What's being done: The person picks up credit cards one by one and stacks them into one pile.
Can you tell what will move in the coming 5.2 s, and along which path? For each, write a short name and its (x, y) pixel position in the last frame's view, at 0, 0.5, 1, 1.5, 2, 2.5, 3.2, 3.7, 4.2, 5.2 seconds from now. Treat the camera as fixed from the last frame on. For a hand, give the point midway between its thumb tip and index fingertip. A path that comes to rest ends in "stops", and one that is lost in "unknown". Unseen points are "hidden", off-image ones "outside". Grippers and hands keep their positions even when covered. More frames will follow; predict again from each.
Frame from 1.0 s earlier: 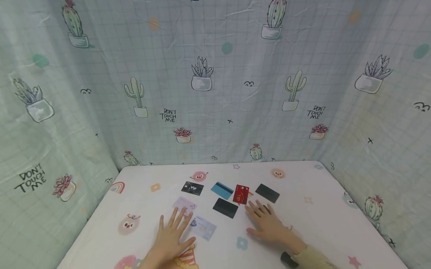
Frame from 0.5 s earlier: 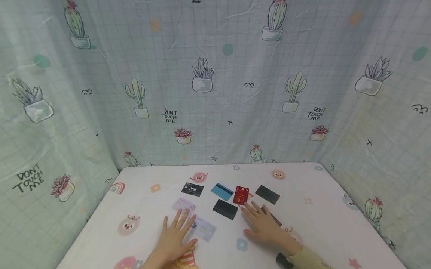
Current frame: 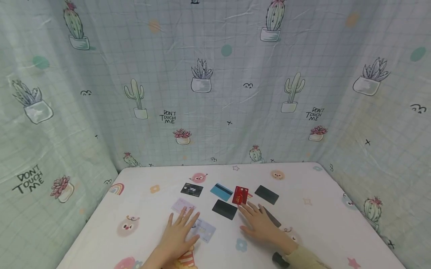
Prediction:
right hand: (238, 218) (237, 217) (236, 215) (233, 215) (230, 213) stops

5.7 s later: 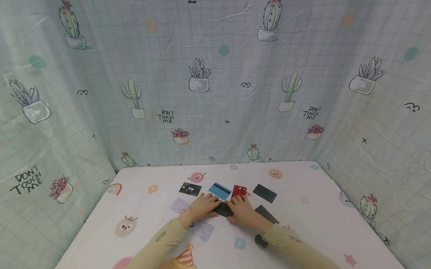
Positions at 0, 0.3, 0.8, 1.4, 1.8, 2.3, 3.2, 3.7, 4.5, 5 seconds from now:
plain black card: (223, 208) (223, 209) (223, 210) (223, 210) (223, 210) (224, 212) (228, 216) (230, 221) (232, 228) (232, 231)
left hand: (219, 209) (219, 210) (219, 211) (220, 212) (220, 213) (221, 214) (223, 220) (224, 226) (225, 233) (226, 236)
right hand: (225, 212) (225, 212) (225, 213) (226, 211) (227, 210) (226, 212) (231, 219) (233, 222) (237, 227) (238, 230)

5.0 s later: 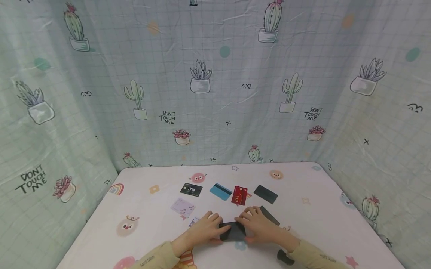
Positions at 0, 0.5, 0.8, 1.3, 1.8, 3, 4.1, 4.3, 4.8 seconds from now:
left hand: (226, 236) (226, 237) (226, 237) (226, 238) (226, 238) (226, 238) (219, 234) (217, 233) (211, 231)

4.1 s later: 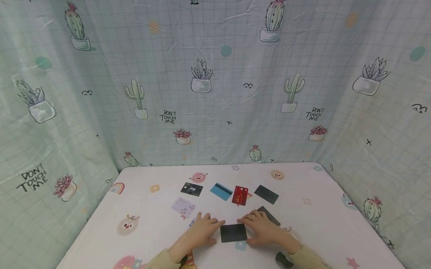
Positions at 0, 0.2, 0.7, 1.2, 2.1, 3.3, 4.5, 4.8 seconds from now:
left hand: (220, 234) (217, 233) (211, 231) (203, 230) (193, 234) (191, 230) (194, 227) (195, 226)
right hand: (240, 232) (239, 232) (236, 230) (233, 229) (224, 232) (210, 234) (203, 235) (202, 235)

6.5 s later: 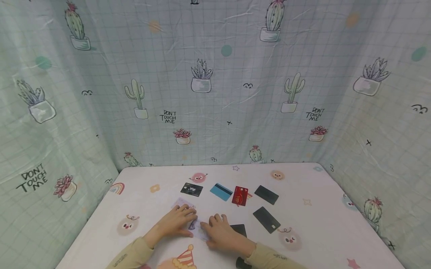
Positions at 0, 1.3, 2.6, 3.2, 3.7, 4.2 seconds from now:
right hand: (202, 236) (203, 234) (204, 232) (206, 233) (208, 234) (211, 234)

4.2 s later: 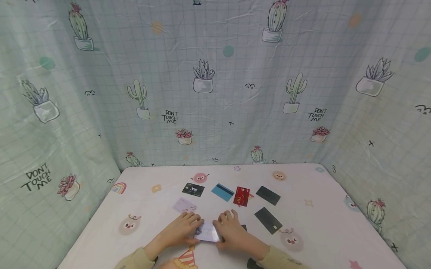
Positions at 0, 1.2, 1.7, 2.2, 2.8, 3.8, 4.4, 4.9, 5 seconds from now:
pale lavender card with dark emblem: (207, 232) (214, 232) (216, 233) (221, 235) (225, 236) (232, 235) stops
left hand: (201, 232) (205, 234) (207, 236) (211, 239) (216, 240) (222, 239) stops
right hand: (212, 235) (219, 234) (222, 234) (227, 236) (231, 237) (237, 235) unknown

